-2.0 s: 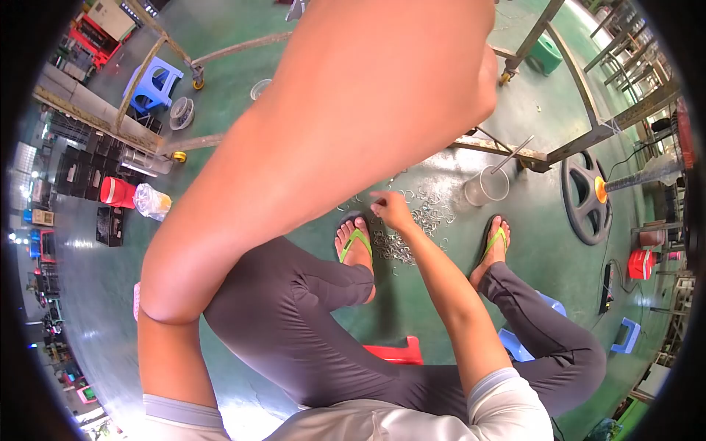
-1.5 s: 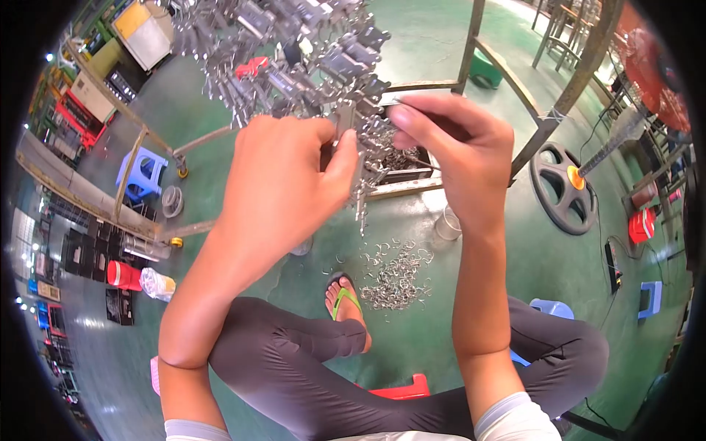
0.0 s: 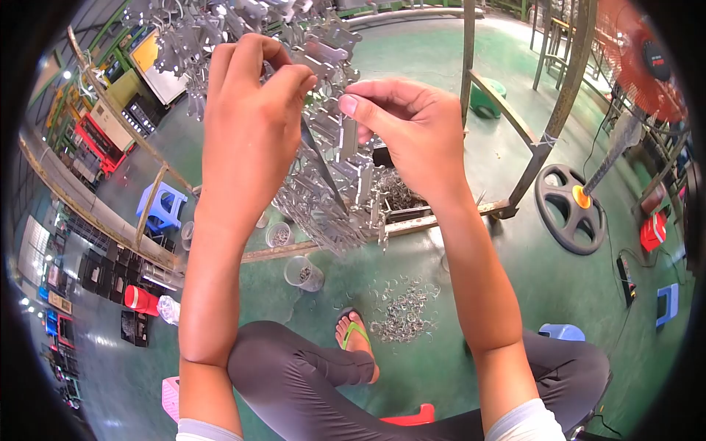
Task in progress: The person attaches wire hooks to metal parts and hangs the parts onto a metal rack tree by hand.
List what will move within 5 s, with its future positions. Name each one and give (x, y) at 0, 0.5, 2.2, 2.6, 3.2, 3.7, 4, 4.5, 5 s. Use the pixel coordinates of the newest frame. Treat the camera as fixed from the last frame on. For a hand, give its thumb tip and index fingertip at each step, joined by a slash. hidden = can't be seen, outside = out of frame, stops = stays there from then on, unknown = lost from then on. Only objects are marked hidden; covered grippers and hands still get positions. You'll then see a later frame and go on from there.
small wire hook: hidden hidden hidden hidden hidden (427, 294) (390, 266) (379, 261) (380, 265)

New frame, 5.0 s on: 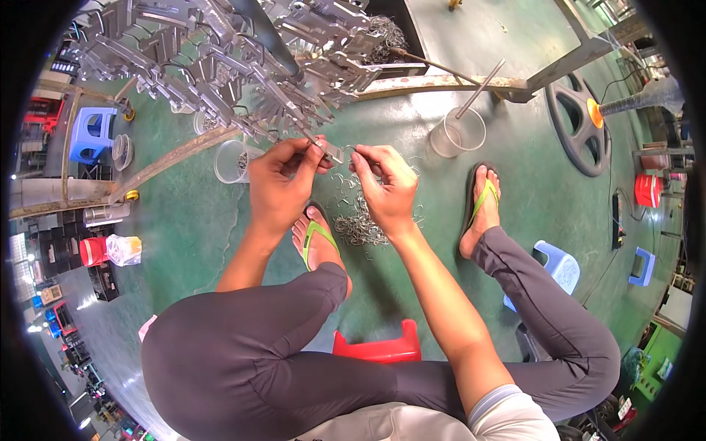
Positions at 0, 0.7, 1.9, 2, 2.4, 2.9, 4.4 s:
metal rack tree with parts: (248, 53) (248, 53) (242, 20) (244, 10) (254, 33) (266, 58) (275, 53)
flat metal bracket: (331, 153) (340, 126) (364, 117) (370, 123) (339, 118) hidden hidden
small wire hook: (349, 149) (338, 130) hidden hidden hidden hidden hidden
left hand: (320, 146)/(322, 143) (337, 141)/(334, 133) (297, 127)/(308, 122) (295, 124)/(308, 120) (297, 126)/(311, 119) (304, 127)/(317, 120) (304, 126)/(320, 120)
right hand: (356, 159)/(357, 149) (346, 131)/(343, 125) (358, 126)/(366, 119) (361, 129)/(369, 121) (333, 122)/(342, 115) (342, 125)/(341, 116) (342, 128)/(351, 121)

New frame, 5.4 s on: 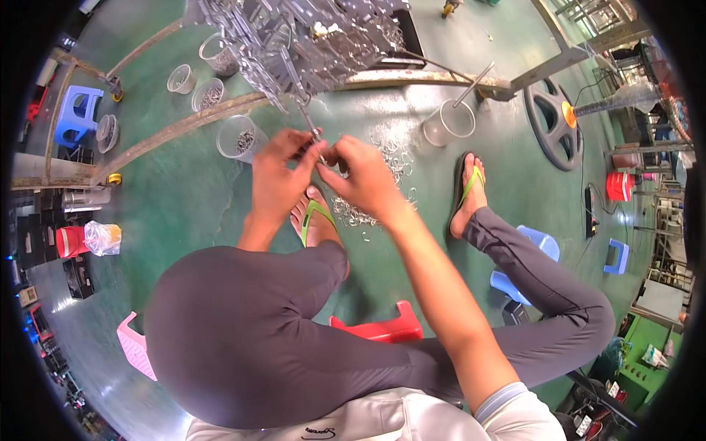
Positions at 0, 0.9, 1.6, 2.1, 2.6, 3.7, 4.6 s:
flat metal bracket: (320, 149) (312, 131) (309, 135) (312, 139) (314, 141) (311, 110) hidden
left hand: (319, 148)/(312, 137) (312, 137)/(305, 123) (307, 141)/(299, 123) (311, 139)/(305, 126) (311, 135)/(307, 126) (306, 117)/(300, 109) (325, 149)/(319, 130)
right hand: (321, 171)/(334, 161) (389, 169)/(390, 165) (410, 170)/(408, 170) (334, 152)/(333, 149) (330, 152)/(331, 147) (318, 108)/(320, 104) (337, 142)/(334, 135)

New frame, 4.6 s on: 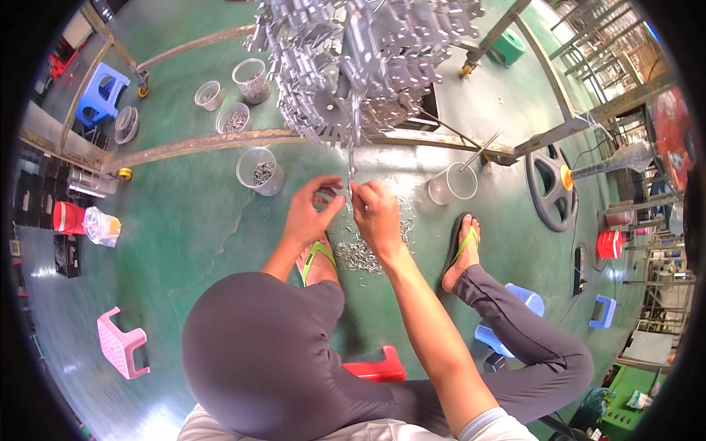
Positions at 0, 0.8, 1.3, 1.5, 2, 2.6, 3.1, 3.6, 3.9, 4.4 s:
flat metal bracket: hidden hidden (365, 139) (353, 145) (349, 154) (378, 170) (318, 161) (335, 167) (344, 175) (374, 171)
small wire hook: hidden hidden hidden hidden hidden hidden (335, 211) (362, 161) (358, 160) (383, 148)
left hand: (342, 198)/(339, 179) (351, 210)/(352, 191) (348, 211)/(352, 184) (344, 209)/(345, 183) (368, 75)/(299, 93) (366, 175)/(345, 171) (314, 170)/(295, 166) (332, 180)/(321, 172) (339, 190)/(332, 179) (367, 183)/(350, 171)
right hand: (354, 194)/(352, 187) (385, 194)/(381, 188) (384, 119)/(375, 103) (364, 119)/(361, 103) (363, 136)/(367, 122) (403, 147)/(405, 142) (340, 214)/(344, 208) (374, 155)/(373, 145) (371, 155)/(371, 145) (395, 149)/(398, 134)

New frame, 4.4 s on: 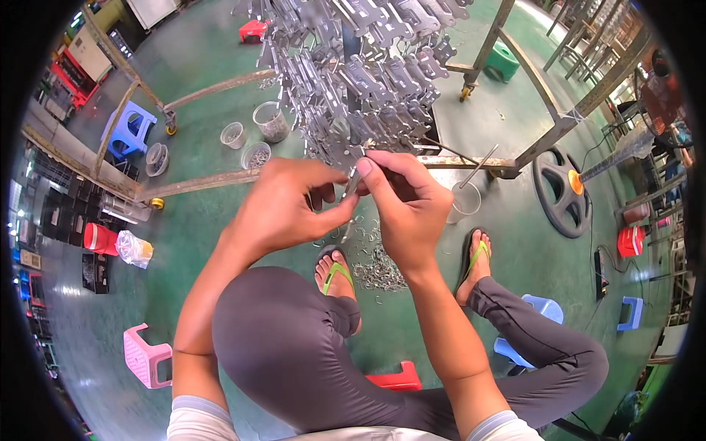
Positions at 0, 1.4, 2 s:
flat metal bracket: (353, 185) (343, 165) hidden
small wire hook: (357, 168) (354, 132) hidden
left hand: (349, 195)/(337, 187) (333, 125)/(325, 153) (357, 217)/(347, 207)
right hand: (366, 167)/(368, 156) (360, 145)/(363, 136) (360, 152)/(360, 141)

